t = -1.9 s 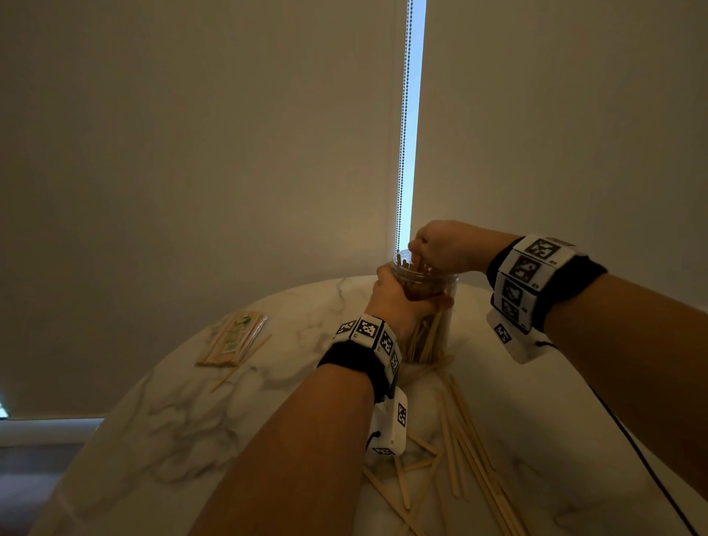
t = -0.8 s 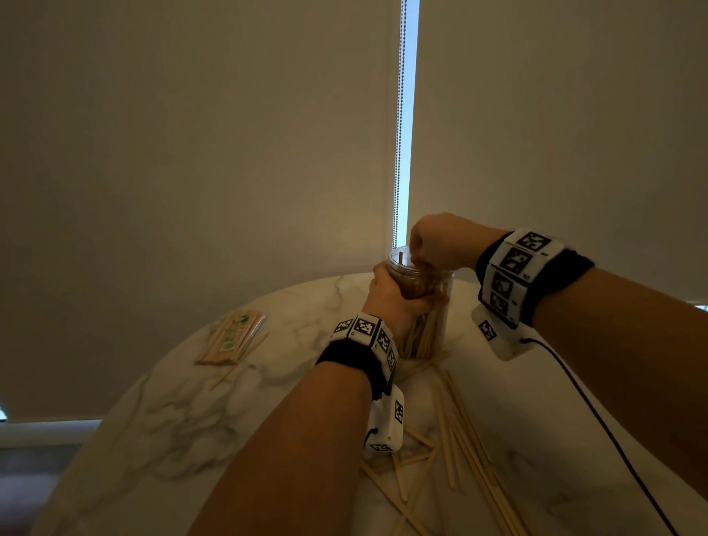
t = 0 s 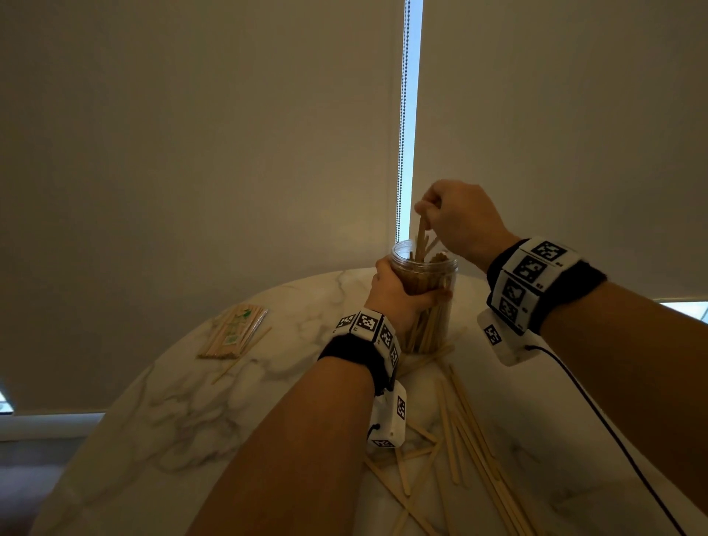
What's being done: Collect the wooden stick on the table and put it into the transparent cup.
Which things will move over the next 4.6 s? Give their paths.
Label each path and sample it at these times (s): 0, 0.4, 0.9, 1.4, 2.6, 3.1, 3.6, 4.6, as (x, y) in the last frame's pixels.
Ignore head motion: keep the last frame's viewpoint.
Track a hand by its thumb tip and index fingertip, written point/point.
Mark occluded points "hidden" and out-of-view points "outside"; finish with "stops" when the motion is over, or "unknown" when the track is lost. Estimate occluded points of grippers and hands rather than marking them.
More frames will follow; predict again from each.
bunch of wooden sticks: (421, 242) (419, 269) (416, 245) (420, 276) hidden hidden hidden hidden
bunch of wooden sticks: (420, 440) (420, 440) (420, 440) (420, 440) (420, 440) (387, 458) (361, 413) (333, 405)
left hand: (452, 293)/(398, 259) (452, 294)/(398, 259) (453, 294)/(397, 258) (447, 295)/(394, 260) (365, 484)/(339, 477) (351, 477)/(338, 486) (329, 425)/(330, 434) (347, 366)/(366, 391)
right hand: (419, 200)/(421, 211) (422, 249)/(413, 253) (411, 218)/(414, 222) (401, 245)/(418, 258) (479, 462)/(497, 475) (484, 498)/(503, 506) (506, 473)/(505, 469) (376, 467)/(386, 441)

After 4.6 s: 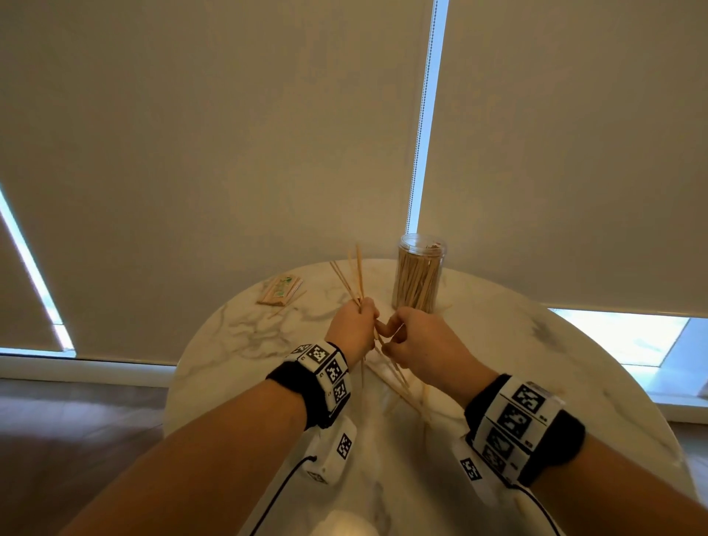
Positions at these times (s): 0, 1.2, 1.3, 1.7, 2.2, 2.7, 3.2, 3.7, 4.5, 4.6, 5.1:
bunch of wooden sticks: (361, 306) (383, 317) (373, 297) (377, 298) (391, 316) (411, 304) (446, 220) (419, 255) hidden hidden hidden
bunch of wooden sticks: hidden hidden hidden hidden hidden hidden (413, 319) (413, 319) (413, 319) (406, 320) (393, 321)
left hand: (367, 297)/(377, 315) (373, 237)/(390, 281) (341, 228)/(367, 277) (361, 244)/(364, 278) (385, 267)/(390, 276) (359, 245)/(384, 261) (424, 254)/(385, 248) (432, 271)/(415, 256) (416, 313)/(394, 308) (412, 319)/(394, 314) (382, 327)/(376, 318)
right hand: (380, 347)/(387, 334) (409, 270)/(404, 273) (383, 349)/(387, 323) (381, 348)/(390, 356) (383, 334)/(388, 354) (401, 309)/(410, 321) (462, 208)/(458, 218) (412, 238)/(425, 241) (462, 278)/(464, 284) (449, 299)/(443, 294) (446, 334)/(459, 342)

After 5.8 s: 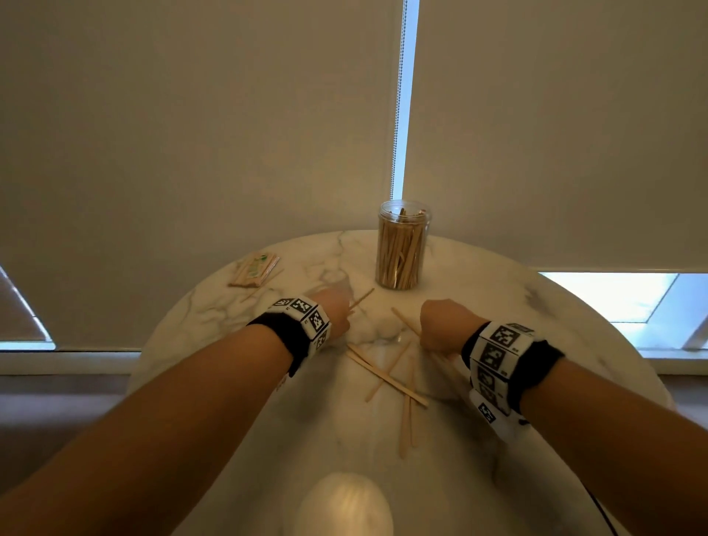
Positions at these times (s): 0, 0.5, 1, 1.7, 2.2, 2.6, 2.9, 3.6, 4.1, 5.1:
bunch of wooden sticks: (354, 303) (357, 284) (354, 320) (268, 259) (271, 271) (335, 314) (341, 313) (374, 312) (356, 307) (408, 328)
small bunch of wooden sticks: (426, 337) (428, 310) (436, 227) (437, 366) (418, 364) (424, 369) (429, 376) (401, 253) (430, 232) (504, 399)
left hand: (346, 314)/(340, 303) (378, 291)/(366, 306) (383, 281)/(378, 303) (273, 266)/(257, 273) (265, 282)/(259, 269) (329, 329)/(314, 326) (340, 329)/(330, 342) (380, 275)/(402, 298) (368, 260)/(374, 298) (427, 359)/(394, 344)
right hand: (426, 333)/(428, 328) (421, 302)/(424, 310) (422, 247)/(422, 258) (392, 353)/(434, 352) (392, 342)/(410, 338) (403, 368)/(429, 369) (415, 366)/(423, 373) (394, 278)/(396, 279) (416, 262)/(416, 259) (533, 380)/(511, 367)

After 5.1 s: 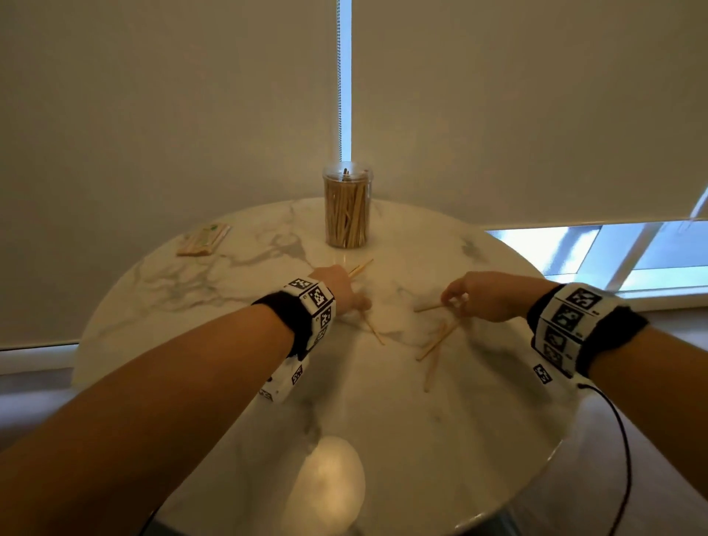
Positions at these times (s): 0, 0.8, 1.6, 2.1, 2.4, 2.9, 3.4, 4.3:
bunch of wooden sticks: (352, 274) (319, 271) (318, 253) (297, 184) (304, 158) (362, 179) (359, 190) (351, 190)
small bunch of wooden sticks: (440, 332) (411, 347) (400, 275) hidden hidden hidden hidden hidden
left hand: (371, 301)/(341, 291) (327, 295)/(321, 304) (338, 209)/(337, 244) (290, 157)/(310, 173) (286, 138)/(319, 168) (353, 157)/(361, 205) (354, 173)/(362, 146) (350, 160)/(347, 182)
right hand: (460, 309)/(444, 302) (432, 350)/(426, 342) (395, 277)/(395, 281) (325, 222)/(333, 228) (328, 216)/(330, 221) (369, 133)/(358, 147) (359, 170)/(367, 199) (361, 155)/(375, 193)

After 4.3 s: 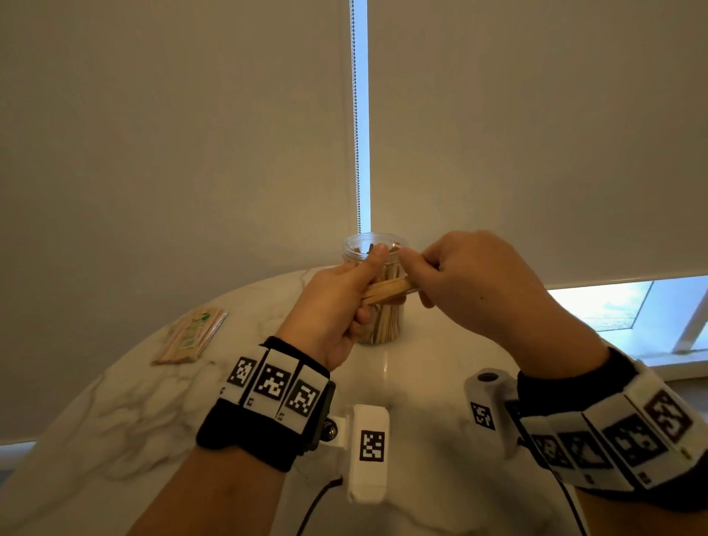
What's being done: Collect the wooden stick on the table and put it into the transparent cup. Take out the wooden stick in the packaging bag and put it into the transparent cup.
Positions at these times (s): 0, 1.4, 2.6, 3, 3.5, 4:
bunch of wooden sticks: (389, 290) (390, 253) (379, 251) (379, 260) hidden hidden
clear plastic packaging bag: (190, 336) (190, 336) (190, 336) (190, 336) (223, 341) (259, 346)
left hand: (386, 246)/(383, 278) (414, 270)/(339, 238) (407, 279)/(348, 242) (405, 279)/(348, 242) (267, 277)/(248, 299) (252, 362)/(247, 344)
right hand: (403, 241)/(426, 293) (381, 229)/(391, 229) (372, 231)/(383, 238) (365, 241)/(361, 247) (371, 225)/(374, 231) (330, 340)/(332, 340)

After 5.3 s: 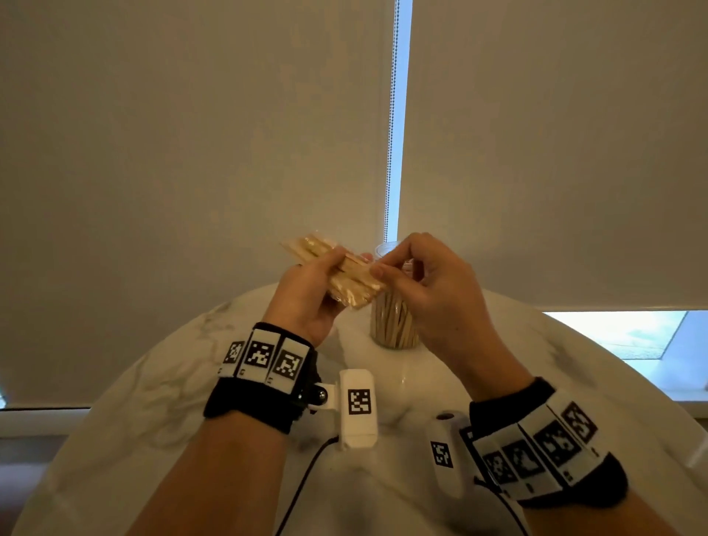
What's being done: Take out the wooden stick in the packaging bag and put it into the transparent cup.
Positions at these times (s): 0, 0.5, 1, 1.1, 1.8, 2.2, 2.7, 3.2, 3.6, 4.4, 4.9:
clear plastic packaging bag: (335, 272) (289, 253) (354, 255) (337, 235) (306, 254) (388, 350) (395, 365) stops
thick bundle of wooden sticks: (335, 272) (285, 249) (384, 310) (379, 309) (421, 289) (430, 282) (421, 320) (403, 309) (414, 302) (388, 295) (449, 241)
left hand: (344, 251)/(352, 254) (289, 230)/(296, 228) (367, 234)/(366, 232) (348, 223)/(352, 224) (294, 227)/(304, 221) (397, 301)/(360, 312) (423, 296)/(424, 318) (404, 286)/(407, 306) (416, 262)/(413, 297) (392, 262)/(385, 287) (378, 275)/(356, 267)
right hand: (376, 268)/(383, 273) (388, 272)/(383, 310) (400, 320)/(373, 327) (400, 328)/(372, 333) (450, 285)/(437, 315) (466, 268)/(466, 303) (454, 274)/(454, 306) (423, 262)/(432, 304) (441, 274)/(437, 310) (396, 258)/(404, 289) (466, 216)/(482, 256)

